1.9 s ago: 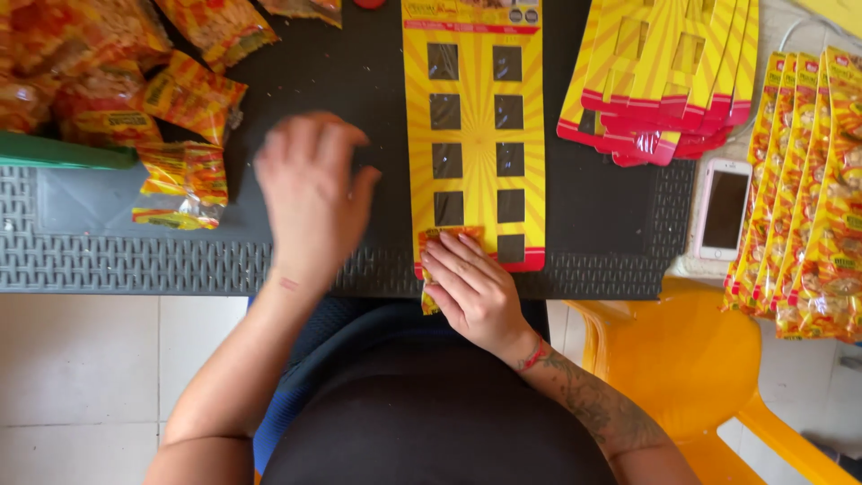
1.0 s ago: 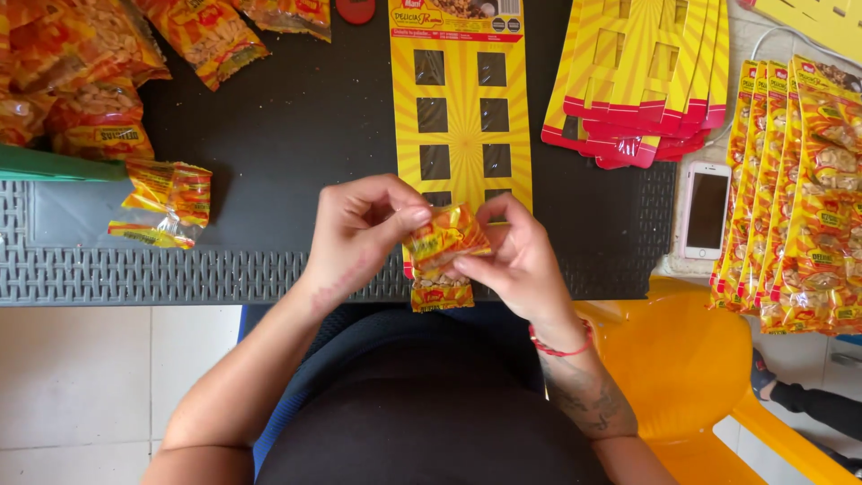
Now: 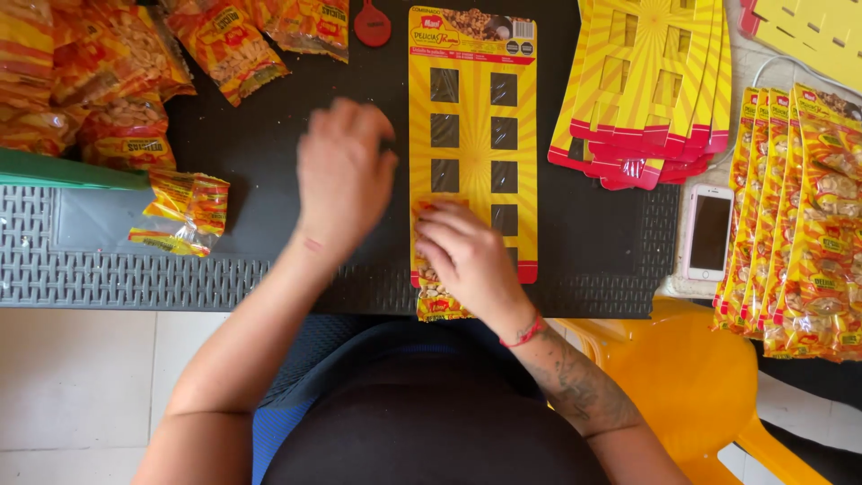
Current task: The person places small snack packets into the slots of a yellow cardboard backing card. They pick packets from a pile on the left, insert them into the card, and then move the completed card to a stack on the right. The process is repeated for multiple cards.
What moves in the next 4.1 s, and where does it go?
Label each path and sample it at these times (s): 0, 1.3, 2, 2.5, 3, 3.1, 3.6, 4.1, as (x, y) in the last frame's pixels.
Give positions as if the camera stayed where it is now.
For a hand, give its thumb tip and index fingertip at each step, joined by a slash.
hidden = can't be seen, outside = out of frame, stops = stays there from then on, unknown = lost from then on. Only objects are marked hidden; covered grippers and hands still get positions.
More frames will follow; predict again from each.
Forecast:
orange peanut packet: hidden (427, 212) (233, 97) stops
orange peanut packet: hidden hidden (410, 30) (564, 157) (437, 198) (437, 188) (436, 185) (435, 195)
left hand: (380, 161)/(376, 136) (409, 165)/(409, 165) (413, 43)/(419, 29) (446, 157)/(452, 124) (420, 161)/(419, 161) (414, 155)/(409, 154) (290, 28)/outside (429, 48)/(428, 86)
right hand: (426, 231)/(419, 215) (470, 230)/(483, 178) (493, 181)/(489, 144) (576, 152)/(567, 131) (452, 170)/(454, 158) (454, 160)/(456, 152) (417, 180)/(416, 145) (462, 105)/(461, 90)

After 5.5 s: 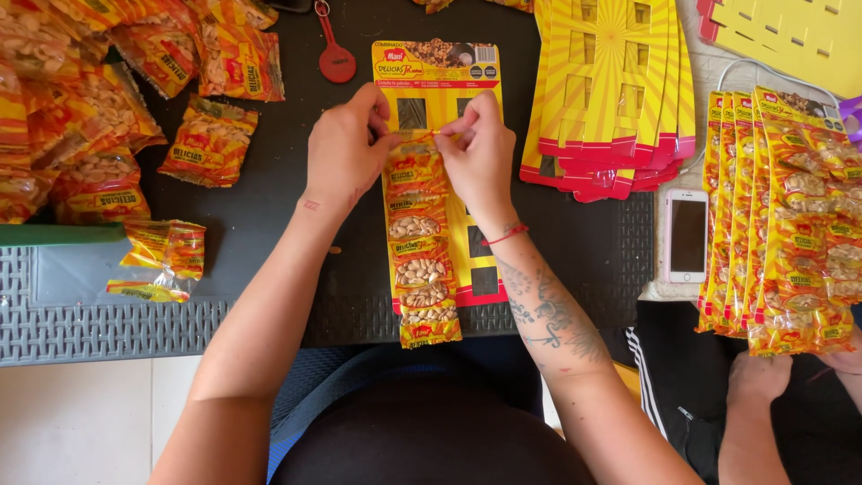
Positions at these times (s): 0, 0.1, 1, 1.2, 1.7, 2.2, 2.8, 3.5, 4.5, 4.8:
orange peanut packet: hidden hidden (446, 125) (441, 130) (414, 155) (401, 122) (404, 122) stops
orange peanut packet: hidden hidden hidden hidden hidden hidden (407, 122) (494, 316) (494, 297) (496, 304)
left hand: (397, 142)/(381, 123) (395, 141)/(381, 120) (456, 158)/(441, 80) (417, 124)/(411, 106) (399, 119)/(403, 115) (384, 80)/(368, 56) (409, 140)/(406, 117) (485, 290)/(483, 286) (236, 83)/(229, 27) (384, 206)/(391, 151)
right hand: (443, 135)/(465, 129) (444, 135)/(461, 128) (464, 125)/(455, 107) (455, 121)/(447, 109) (424, 128)/(425, 117) (418, 97)/(414, 97) (422, 130)/(435, 88) (507, 281)/(511, 272) (479, 313)/(494, 279) (488, 262)/(496, 221)

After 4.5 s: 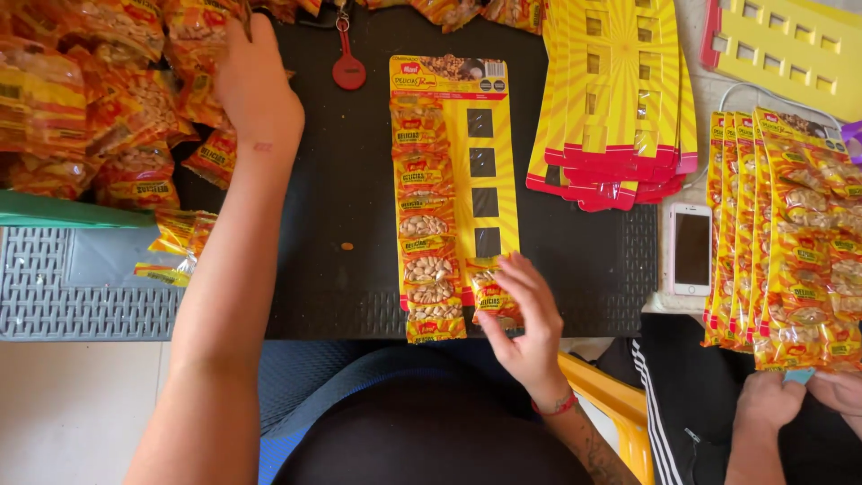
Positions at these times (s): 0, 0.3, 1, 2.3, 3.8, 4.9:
orange peanut packet: hidden (429, 177) (509, 266) (493, 252) stops
orange peanut packet: hidden hidden hidden (313, 81) (490, 236) (484, 214)
left hand: (266, 91)/(264, 41) (395, 200)/(403, 147) (419, 237)/(418, 222) (304, 76)/(286, 56) (491, 207)/(490, 204) outside
right hand: (480, 310)/(496, 277) (490, 255)/(498, 218) (502, 236)/(511, 229) (502, 239)/(505, 218) (502, 203)/(524, 182) (465, 232)/(468, 204)

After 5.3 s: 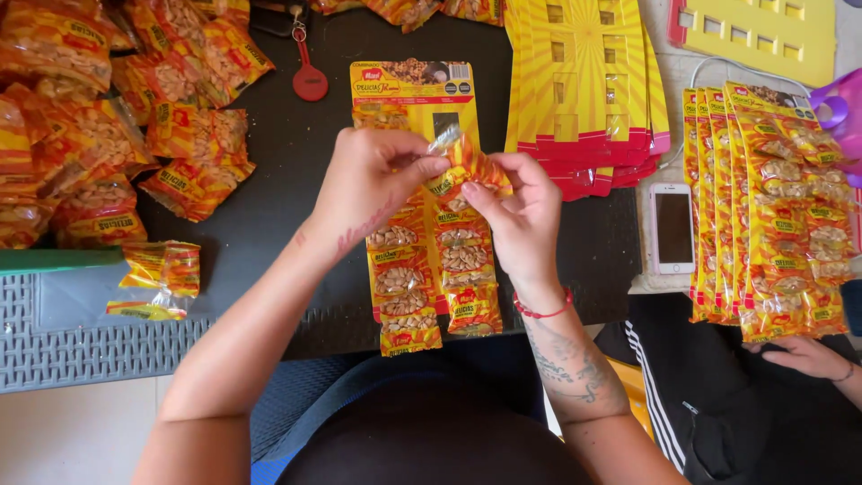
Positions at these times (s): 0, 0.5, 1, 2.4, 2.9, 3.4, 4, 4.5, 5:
yellow slotted backing card: (423, 186) (423, 186) (423, 186) (424, 190) (437, 188) outside (800, 213) stops
yellow slotted backing card: hidden hidden hidden hidden (595, 54) (595, 54) (595, 54) (596, 49) (516, 149)
orange peanut packet: (408, 323) (408, 323) (408, 323) (408, 323) (416, 322) (704, 336) hidden hidden hidden
orange peanut packet: (401, 276) (401, 276) (401, 276) (401, 276) (409, 276) (730, 293) hidden hidden hidden
orange peanut packet: (396, 234) (396, 234) (396, 234) (396, 234) (403, 234) (764, 240) hidden hidden hidden
orange peanut packet: (392, 184) (392, 184) (392, 184) (392, 184) (398, 192) (809, 185) hidden hidden hidden
orange peanut packet: (382, 121) (382, 121) (382, 121) hidden (388, 143) outside hidden hidden hidden
orange peanut packet: (473, 304) (473, 304) (473, 304) (473, 304) (481, 305) (805, 365) hidden hidden hidden
orange peanut packet: (466, 255) (466, 255) (466, 255) (466, 255) (474, 257) (851, 309) hidden hidden hidden
orange peanut packet: (459, 216) (459, 216) (459, 216) (459, 216) (467, 219) outside hidden hidden hidden
orange peanut packet: (465, 168) (455, 200) (447, 175) (452, 181) (466, 192) outside hidden hidden hidden
orange peanut packet: hidden hidden hidden (442, 135) (463, 140) outside hidden hidden hidden
left hand: (448, 162)/(441, 166) (433, 164)/(432, 167) (289, 86)/(254, 21) (419, 110)/(414, 80) (401, 63)/(371, 75) (462, 228)/(459, 130) (415, 206)/(418, 174) (554, 200)/(554, 132) (514, 155)/(522, 133)
right hand: (464, 188)/(480, 163) (469, 170)/(470, 164) (425, 192)/(418, 166) (463, 98)/(459, 83) (464, 213)/(515, 143) outside (853, 160)/outside (585, 139)/(606, 105) unknown

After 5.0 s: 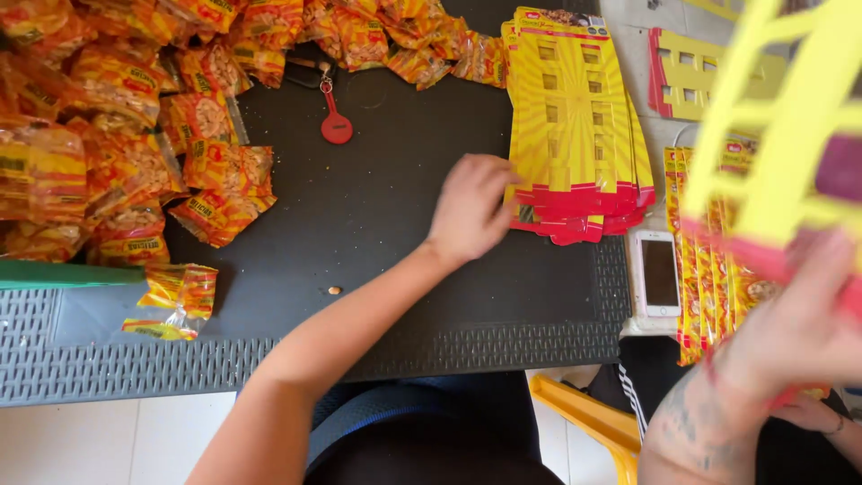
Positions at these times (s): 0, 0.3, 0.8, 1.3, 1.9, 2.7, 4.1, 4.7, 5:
yellow slotted backing card: (515, 193) (452, 266) (416, 257) (416, 257) (412, 224) (409, 218) stops
orange peanut packet: hidden hidden (380, 172) (414, 283) (494, 393) (413, 332) (407, 340) stops
orange peanut packet: hidden hidden hidden hidden hidden hidden hidden (432, 200) (455, 223)
left hand: (513, 199)/(520, 180) (308, 85)/(306, 60) (380, 153)/(380, 146) (381, 253)/(383, 262) (387, 316)/(406, 293) (387, 310)/(368, 315) (318, 99)/(307, 55) (433, 210)/(408, 198) (391, 224)/(367, 257)

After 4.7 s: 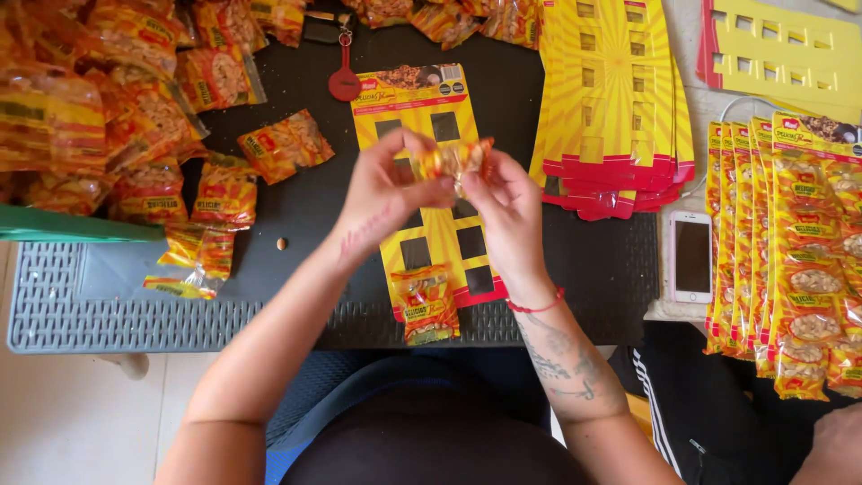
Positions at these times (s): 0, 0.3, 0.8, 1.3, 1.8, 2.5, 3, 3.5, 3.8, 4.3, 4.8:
orange peanut packet: (454, 164) (477, 190) (444, 298) (421, 266) (412, 262) stops
orange peanut packet: hidden hidden hidden hidden hidden (422, 170) (421, 211) (404, 228) (400, 234) (406, 229) (406, 229)
left hand: (454, 174)/(429, 161) (410, 188)/(384, 221) (448, 295)/(435, 246) (395, 241)/(386, 244) (315, 111)/(323, 99) (414, 169)/(406, 117) (393, 190)/(388, 197) (361, 172)/(356, 173) (305, 66)/(296, 49) (406, 132)/(404, 147) (391, 126)/(401, 126)
right hand: (464, 172)/(471, 146) (507, 174)/(497, 167) (440, 276)/(446, 262) (430, 231)/(437, 219) (395, 282)/(391, 248) (426, 144)/(423, 136) (422, 180)/(428, 163) (398, 197)/(406, 185) (383, 217)/(387, 202) (436, 140)/(446, 112) (467, 128)/(463, 132)

